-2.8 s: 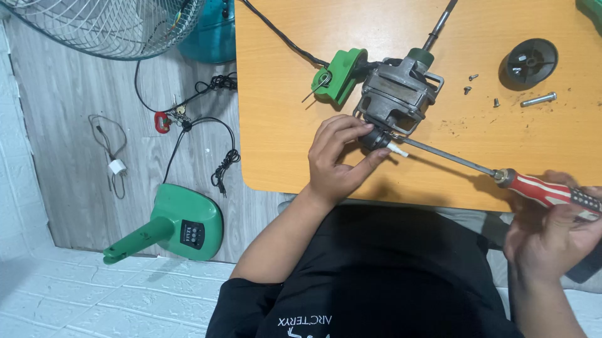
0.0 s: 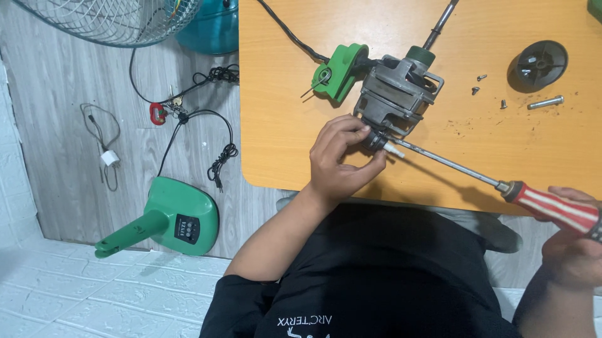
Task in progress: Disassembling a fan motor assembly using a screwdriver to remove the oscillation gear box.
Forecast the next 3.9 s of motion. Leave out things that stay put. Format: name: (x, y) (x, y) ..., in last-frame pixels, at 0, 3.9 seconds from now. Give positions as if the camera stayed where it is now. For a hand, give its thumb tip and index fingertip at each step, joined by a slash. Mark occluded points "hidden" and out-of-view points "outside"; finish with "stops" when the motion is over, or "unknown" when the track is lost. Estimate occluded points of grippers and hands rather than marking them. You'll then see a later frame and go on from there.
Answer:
metal fan motor with green bracket: (397, 95) (384, 101)
black gearbox cover with white shaft: (388, 146) (370, 150)
left hand: (384, 149)/(366, 136) (391, 160)/(347, 119)

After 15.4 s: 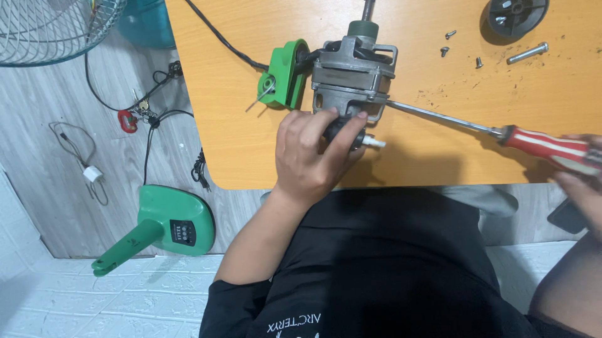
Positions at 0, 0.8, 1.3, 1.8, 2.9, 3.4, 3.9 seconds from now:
screwdriver with flag-pattern handle: (508, 135) (456, 136) (456, 136) (456, 136) (456, 136) (477, 135) hidden
metal fan motor with green bracket: (352, 81) (353, 78) (352, 74) (351, 75) (349, 69) (352, 75) (353, 75)
black gearbox cover with white shaft: (365, 140) (374, 133) (378, 131) (376, 129) (376, 119) (381, 131) (377, 133)
left hand: (371, 145)/(362, 115) (374, 141)/(359, 108) (343, 133)/(359, 126) (348, 136)/(355, 128) (354, 136)/(353, 132) (371, 135)/(369, 130) (374, 141)/(362, 131)
right hand: (548, 170)/(579, 140) (362, 165)/(383, 116) (364, 153)/(370, 117) (374, 150)/(374, 113) (388, 161)/(413, 91) (514, 171)/(541, 139) unknown

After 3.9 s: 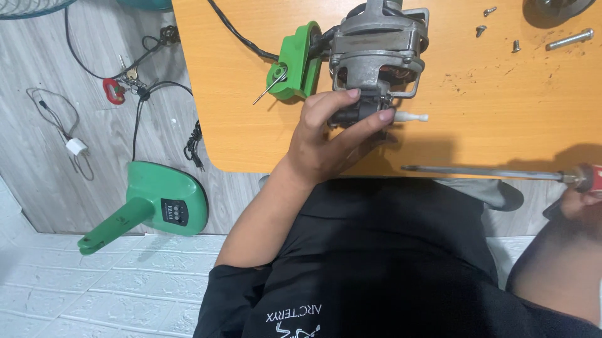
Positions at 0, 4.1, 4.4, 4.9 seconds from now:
screwdriver with flag-pattern handle: hidden (500, 153) (504, 114) (505, 111)
black gearbox cover with white shaft: (399, 116) (406, 118) (411, 116) (412, 127)
left hand: (393, 125)/(385, 112) (393, 121)/(400, 117) (400, 110)/(412, 118) (403, 131)/(422, 133)

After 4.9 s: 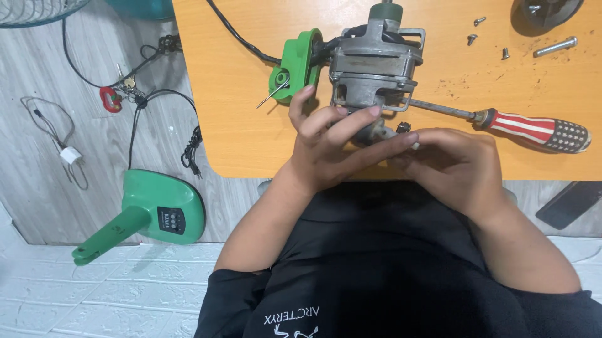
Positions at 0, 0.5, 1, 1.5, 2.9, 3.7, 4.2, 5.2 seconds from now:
black gearbox cover with white shaft: (404, 134) (411, 142) (417, 143) (412, 144) (395, 141) (459, 170) (458, 134) (464, 159)
small beige gear: hidden hidden hidden hidden (374, 128) (379, 136) (365, 152) (340, 181)
left hand: (397, 138)/(414, 140) (403, 150)/(428, 156) (395, 152)/(421, 143) (386, 155)/(410, 138) (367, 144)/(352, 115) (391, 187)/(372, 149) (384, 178)/(379, 164) (348, 184)/(359, 189)
right hand: (397, 161)/(401, 147) (418, 163)/(423, 148) (417, 149)/(422, 140) (411, 161)/(411, 138) (386, 154)/(401, 125) (442, 186)/(462, 159) (455, 146)/(468, 126) (459, 176)/(471, 143)

